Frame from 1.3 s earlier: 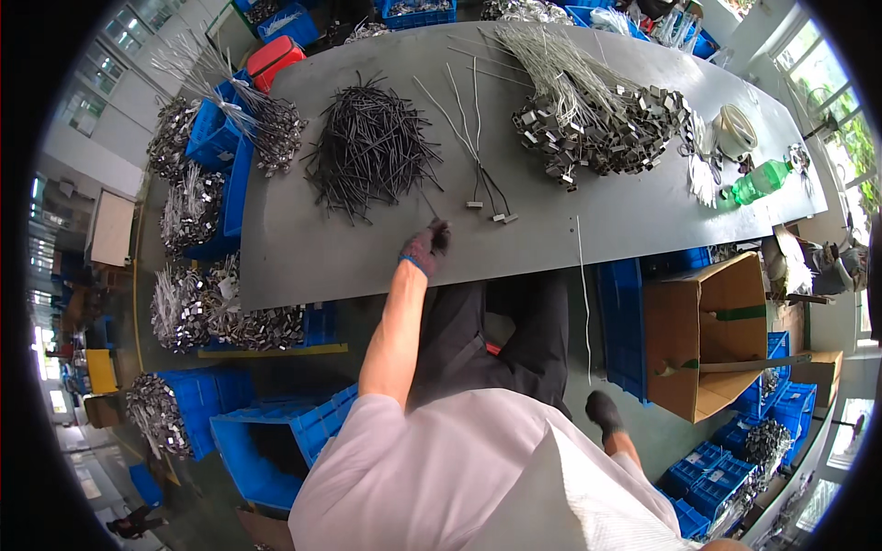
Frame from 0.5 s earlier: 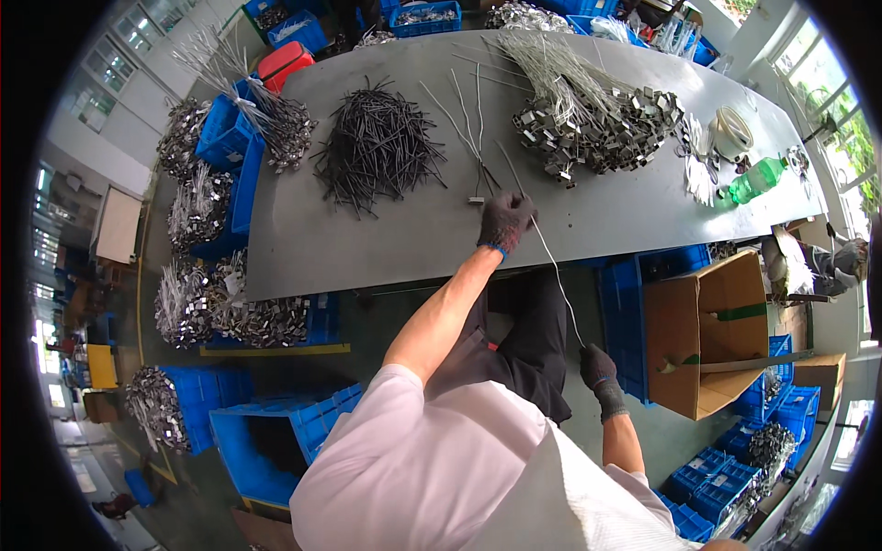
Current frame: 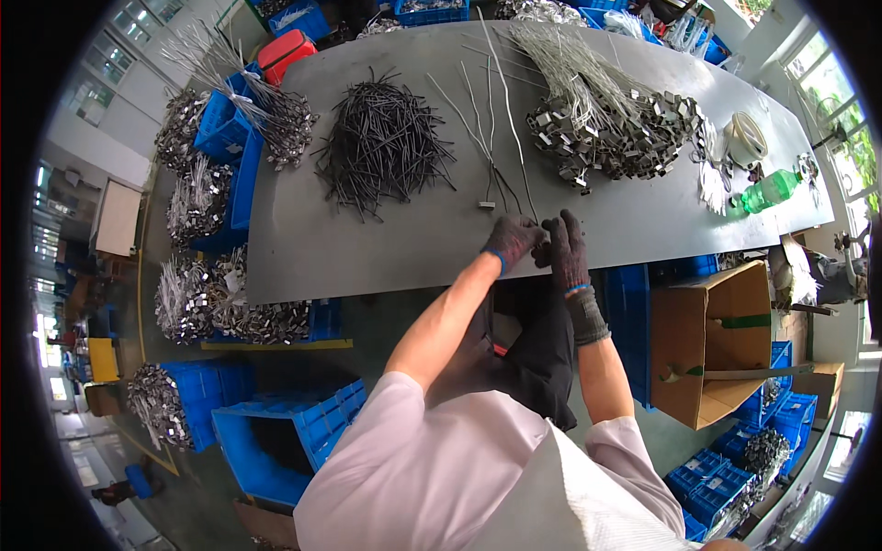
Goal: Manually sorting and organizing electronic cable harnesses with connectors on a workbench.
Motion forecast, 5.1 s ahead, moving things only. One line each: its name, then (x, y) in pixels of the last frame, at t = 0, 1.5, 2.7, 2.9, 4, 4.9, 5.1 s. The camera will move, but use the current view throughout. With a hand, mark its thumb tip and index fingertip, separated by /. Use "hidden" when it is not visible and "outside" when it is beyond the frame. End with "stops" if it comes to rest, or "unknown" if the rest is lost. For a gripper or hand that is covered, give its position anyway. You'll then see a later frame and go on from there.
white cable with metal connector: hidden (561, 255) (550, 140) (488, 139) hidden hidden hidden
white cable with metal connector: hidden hidden hidden hidden (594, 267) (560, 265) (541, 178)
black sleeve tube: hidden (496, 164) (557, 212) (507, 190) hidden hidden hidden
black sleeve tube: hidden hidden hidden hidden (403, 197) (523, 172) (532, 184)
left hand: (542, 233)/(542, 239) (537, 181)/(542, 186) (561, 253)/(564, 252) (505, 202)/(497, 205) (421, 208)/(424, 209) (539, 196)/(537, 205) (562, 221)/(561, 227)
right hand: (554, 228)/(565, 213) (583, 363)/(580, 364) (566, 241)/(574, 226) (575, 195)/(578, 192) (590, 376)/(590, 373) (591, 372)/(590, 369) (581, 300)/(586, 286)

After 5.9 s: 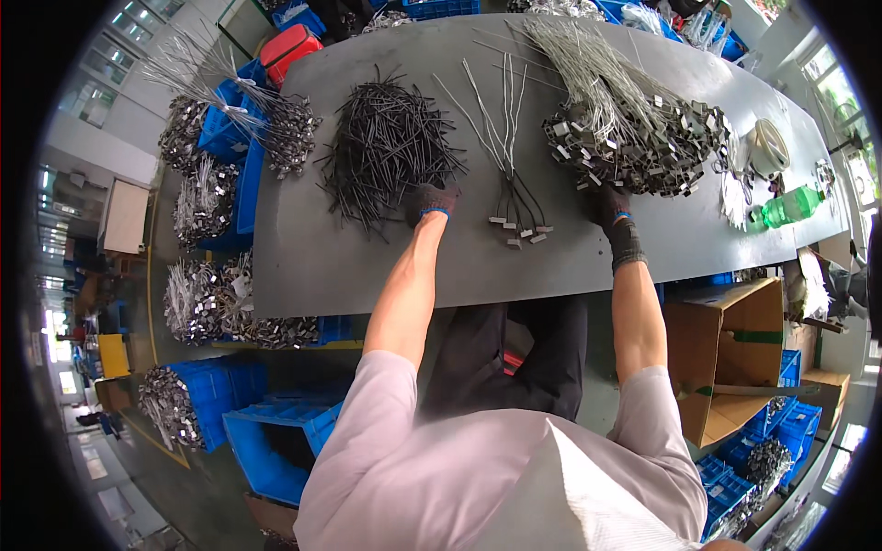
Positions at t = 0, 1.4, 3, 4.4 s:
left hand: (450, 183)/(432, 188) (499, 206)/(502, 208) (446, 225)/(444, 219) (484, 217)/(486, 217)
right hand: (594, 182)/(589, 178) (599, 389)/(596, 384) (594, 183)/(583, 185) (611, 378)/(612, 370)

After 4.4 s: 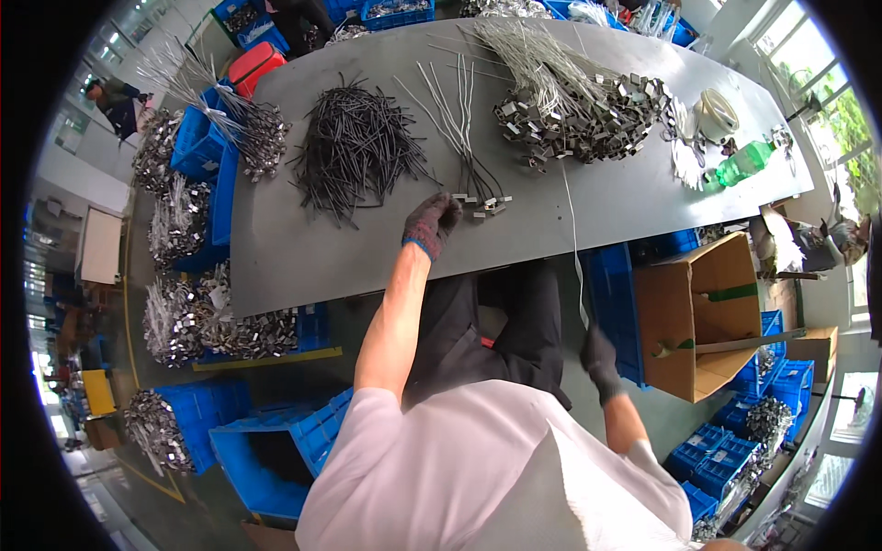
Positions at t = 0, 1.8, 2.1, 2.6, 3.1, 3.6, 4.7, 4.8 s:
white cable with metal connector: (575, 234) (458, 133) hidden hidden hidden hidden hidden hidden
white cable with metal connector: hidden hidden hidden (570, 237) (513, 231) (520, 228) hidden hidden
black sleeve tube: hidden hidden hidden (418, 183) (432, 158) (480, 168) hidden hidden
left hand: (443, 195)/(445, 195) (465, 178)/(461, 187) (442, 186)/(433, 189) (435, 192)/(436, 197) (463, 162)/(466, 164) (505, 182)/(506, 193) (420, 173)/(410, 178) (408, 175)/(400, 179)
right hand: (590, 342)/(590, 335) (529, 175)/(533, 163) (552, 186)/(557, 194) (589, 348)/(590, 348) (578, 327)/(579, 326) (567, 321)/(569, 318) (557, 152)/(562, 159) (557, 162)/(554, 174)

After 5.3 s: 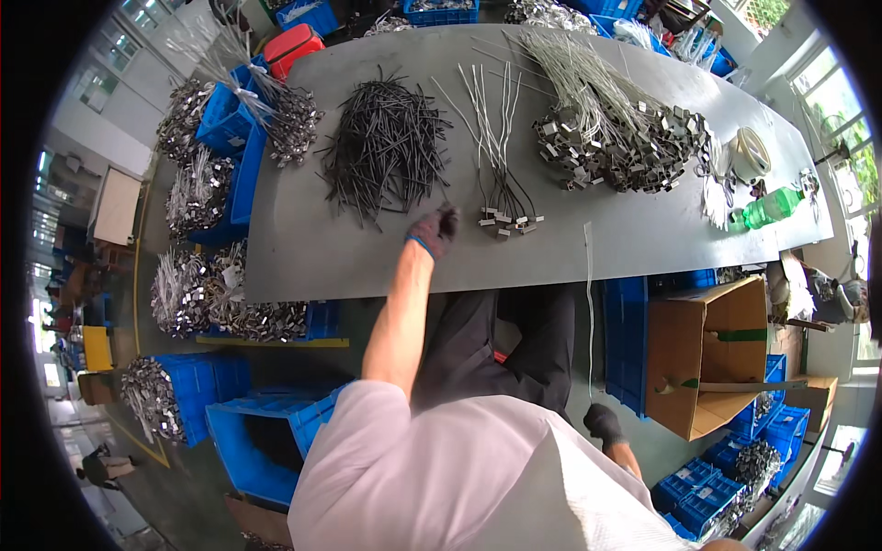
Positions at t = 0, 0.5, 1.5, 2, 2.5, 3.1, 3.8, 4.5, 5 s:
white cable with metal connector: (590, 310) (549, 266) (502, 145) hidden hidden hidden hidden hidden hidden
white cable with metal connector: hidden hidden hidden hidden (594, 258) (548, 262) (502, 150) hidden hidden
white cable with metal connector: hidden hidden hidden hidden hidden hidden hidden (602, 191) (592, 286)
black sleeve tube: (442, 193) (475, 153) hidden hidden hidden hidden hidden hidden hidden
black sleeve tube: hidden hidden hidden hidden (426, 186) (471, 150) (516, 203) hidden hidden
left hand: (449, 205)/(450, 209) (516, 175)/(519, 179) (514, 204)/(509, 214) (441, 181)/(428, 184) (436, 196)/(440, 205) (505, 172)/(509, 173) (532, 228)/(531, 234) (432, 205)/(427, 205) (526, 210)/(529, 213)
right hand: (589, 416)/(588, 417) (586, 366)/(585, 363) (571, 195)/(589, 182) (591, 191)/(607, 190) (596, 372)/(598, 365) (588, 373)/(587, 369) (550, 208)/(554, 209) (601, 262)/(598, 269) (586, 393)/(583, 390)

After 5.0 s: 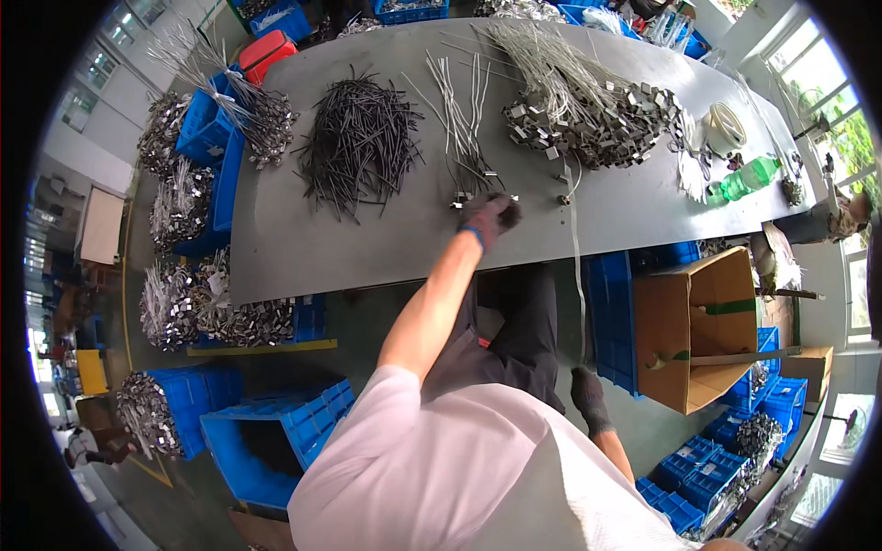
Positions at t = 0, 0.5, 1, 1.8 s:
white cable with metal connector: (577, 269) (547, 256) (498, 126) hidden
white cable with metal connector: (577, 171) (577, 171) (577, 171) (560, 160)
black sleeve tube: (498, 183) (492, 155) (513, 175) hidden
left hand: (504, 193)/(508, 195) (507, 165)/(510, 174) (526, 216)/(527, 222) (395, 224)/(393, 227)
right hand: (578, 375)/(575, 372) (579, 357)/(580, 357) (527, 209)/(539, 188) (552, 188)/(549, 200)

